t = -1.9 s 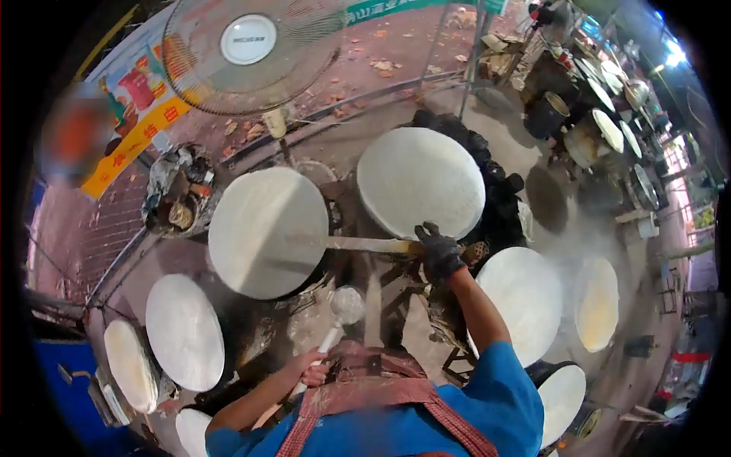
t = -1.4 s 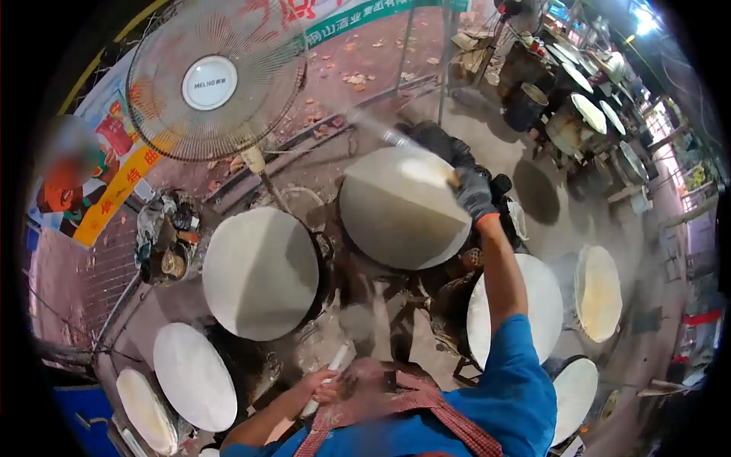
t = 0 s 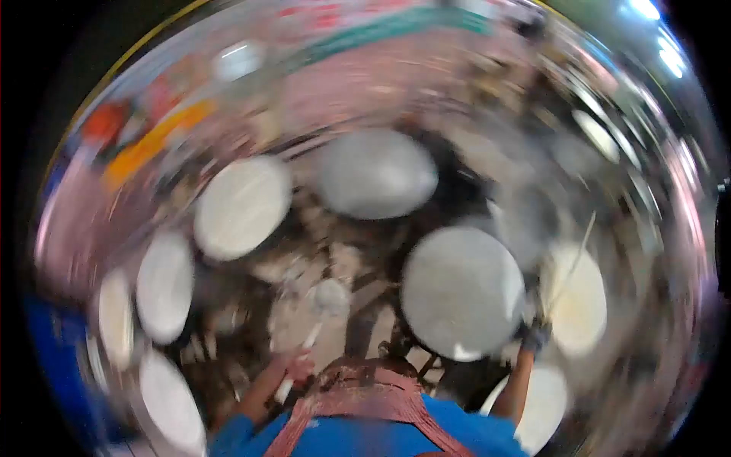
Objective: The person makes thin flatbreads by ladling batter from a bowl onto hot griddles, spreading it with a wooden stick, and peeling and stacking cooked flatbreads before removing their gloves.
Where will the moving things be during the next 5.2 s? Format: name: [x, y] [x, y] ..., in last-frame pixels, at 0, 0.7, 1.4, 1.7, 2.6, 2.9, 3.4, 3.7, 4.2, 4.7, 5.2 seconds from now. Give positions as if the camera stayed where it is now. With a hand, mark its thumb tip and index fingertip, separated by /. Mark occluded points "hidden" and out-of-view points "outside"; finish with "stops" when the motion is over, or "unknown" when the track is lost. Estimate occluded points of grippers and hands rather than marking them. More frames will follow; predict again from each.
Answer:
metal ladle with white handle: [313, 335] outside outside outside hidden [175, 454] [310, 182] [356, 150] [325, 134] [285, 178] [290, 188]
long flat wooden spreading stick: [569, 272] [218, 443] outside outside outside [209, 418] [400, 207] [400, 186] [390, 164] [390, 159] [370, 163]
left hand: [306, 349]/[312, 353] outside outside outside unknown
right hand: [534, 314]/[541, 314] [244, 432]/[237, 418] outside outside outside [255, 424]/[254, 411] [426, 277]/[435, 259] [409, 234]/[414, 222] [388, 199]/[395, 200] [378, 193]/[385, 191] [388, 201]/[388, 197]

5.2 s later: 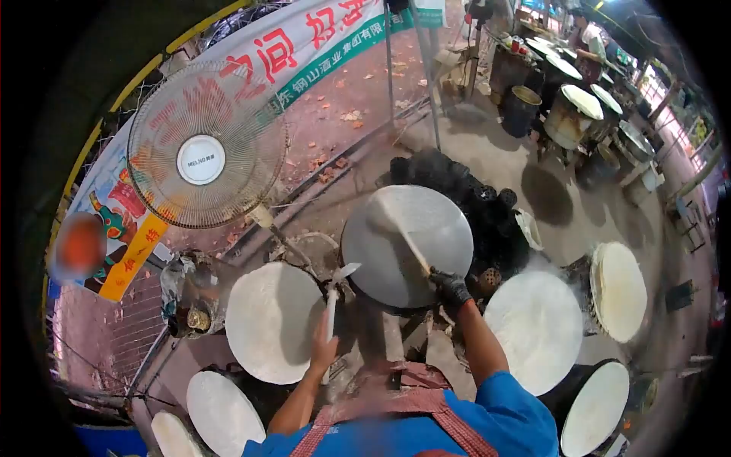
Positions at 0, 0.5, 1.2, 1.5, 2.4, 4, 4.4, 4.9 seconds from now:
metal ladle with white handle: [332, 303] [329, 337] [329, 352] [324, 360] [290, 396] [309, 381] [292, 394] [304, 364]
long flat wooden spreading stick: [408, 240] [418, 232] [398, 258] [380, 236] [417, 310] [456, 210] [462, 262] [441, 269]
left hand: [334, 338]/[323, 315] [340, 376]/[325, 360] [341, 390]/[327, 374] [339, 399]/[324, 381] [298, 426]/[289, 404] [319, 420]/[307, 398] [303, 419]/[295, 401] [303, 382]/[303, 395]
right hand: [443, 279]/[439, 273] [460, 252]/[456, 252] [457, 256]/[454, 258] [438, 241]/[437, 243] [444, 360]/[443, 355] [460, 267]/[464, 262] [443, 314]/[442, 311] [460, 293]/[461, 286]

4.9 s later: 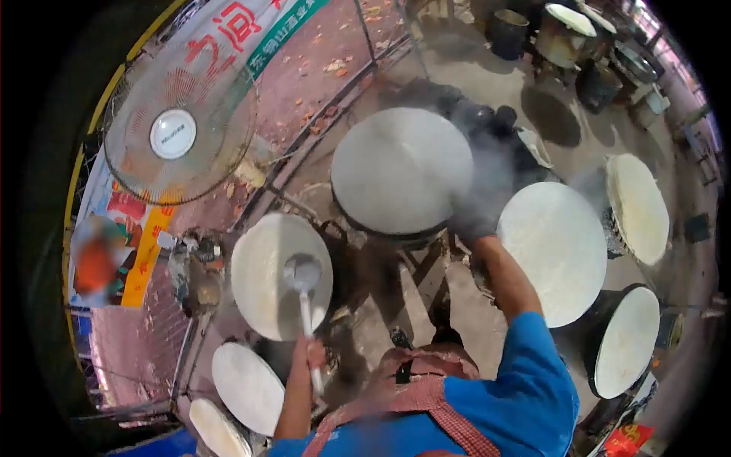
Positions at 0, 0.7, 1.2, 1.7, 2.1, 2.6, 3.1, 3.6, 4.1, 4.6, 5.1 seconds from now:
metal ladle with white handle: [306, 312] [359, 231] [347, 322] [341, 437] [334, 445] [354, 455] outside outside outside outside outside
long flat wooden spreading stick: [439, 186] [404, 202] [409, 222] [376, 285] [332, 356] [301, 357] [248, 315] [195, 419] outside [180, 400] outside
thin round flatbread: [281, 276] [281, 276] [281, 276] [281, 276] [281, 276] [281, 276] [265, 287] [185, 366] [202, 454] [220, 433] [220, 433]
left hand: [308, 332]/[309, 346] [366, 241]/[363, 253] [345, 337]/[360, 330] [346, 446]/[352, 439] [341, 456]/[346, 448] outside outside outside outside outside outside
right hand: [464, 210]/[465, 202] [449, 268]/[452, 257] [457, 288]/[456, 275] [431, 321]/[437, 313] [392, 362]/[386, 348] [316, 305]/[301, 302] [268, 272]/[258, 264] [153, 399]/[150, 396] [160, 450]/[161, 446] [209, 408]/[212, 404] outside

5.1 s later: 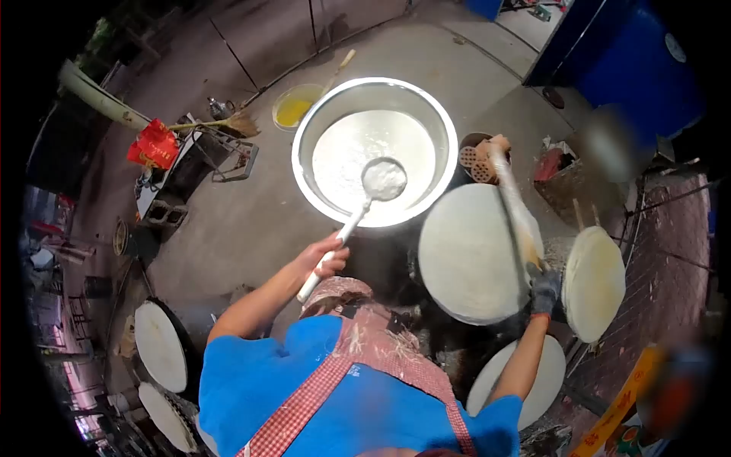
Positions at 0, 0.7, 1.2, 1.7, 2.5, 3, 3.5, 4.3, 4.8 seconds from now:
metal ladle with white handle: [352, 225] [310, 148] outside [415, 250] outside outside [460, 451] [453, 442] [427, 430]
long flat wooden spreading stick: [516, 209] [358, 190] [421, 27] [427, 319] outside outside outside outside outside
left hand: [339, 237]/[349, 239] [313, 143]/[301, 150] outside [372, 234]/[359, 267] outside outside [441, 439]/[460, 442] [426, 435]/[447, 435] [403, 430]/[410, 424]
right hand: [533, 265]/[539, 260] [362, 238]/[378, 239] [391, 173]/[410, 168] [360, 375]/[377, 374] outside outside outside outside outside

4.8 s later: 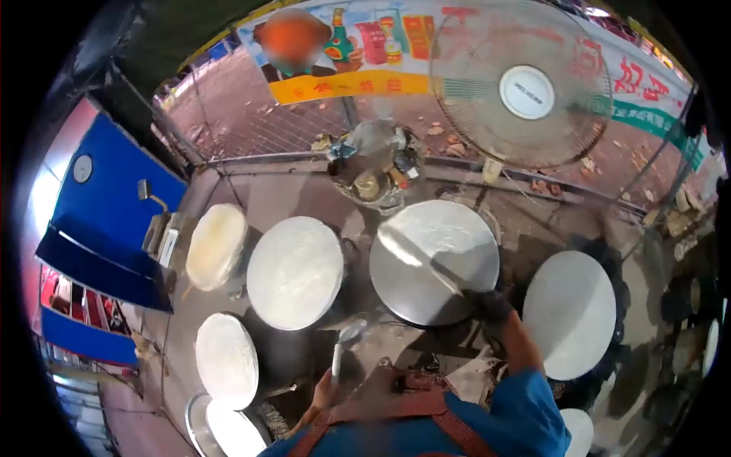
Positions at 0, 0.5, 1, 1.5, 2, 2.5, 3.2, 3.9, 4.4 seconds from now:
metal ladle with white handle: [338, 354] [331, 367] [329, 375] [320, 386] [296, 388] [285, 409] [316, 398] [324, 390] [312, 377]
long flat wooden spreading stick: [427, 262] [427, 276] [448, 265] [401, 258] [444, 326] [387, 314] [454, 288] [453, 279] [500, 261]
left hand: [341, 381]/[342, 372] [342, 394]/[339, 381] [340, 404]/[334, 388] [333, 412]/[328, 397] [296, 417]/[294, 398] [279, 433]/[284, 421] [307, 421]/[317, 408] [316, 414]/[318, 414] [306, 401]/[299, 407]
right hand: [493, 279]/[488, 274] [496, 278]/[492, 274] [505, 287]/[500, 283] [488, 253]/[485, 249] [461, 376]/[463, 368] [415, 383]/[417, 375] [454, 357]/[459, 350] [466, 322]/[469, 317] [478, 320]/[481, 309]

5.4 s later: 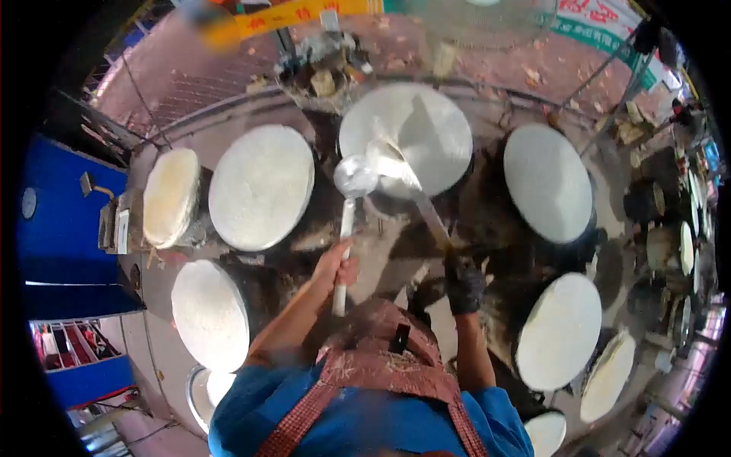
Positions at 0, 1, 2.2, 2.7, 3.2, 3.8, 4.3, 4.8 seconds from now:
metal ladle with white handle: [347, 223] [462, 422] [473, 415] [445, 417] [356, 409] [350, 407] [329, 429] outside
long flat wooden spreading stick: [419, 200] [526, 424] [612, 440] [631, 392] hidden hidden hidden [288, 393]
thin round flatbread with browned spots: [545, 434] [545, 434] [615, 386] [608, 379] [608, 379] [608, 379] hidden hidden
left hand: [350, 236]/[361, 240] [446, 417]/[448, 432] [461, 418]/[472, 423] [431, 430]/[442, 425] [349, 427]/[357, 420] [342, 424]/[343, 438] [330, 442]/[334, 446] outside
right hand: [449, 265]/[458, 258] outside [597, 429]/[593, 428] [584, 422]/[583, 422] [474, 376]/[476, 372] [470, 338]/[472, 334] [465, 340]/[468, 334] [341, 399]/[343, 395]

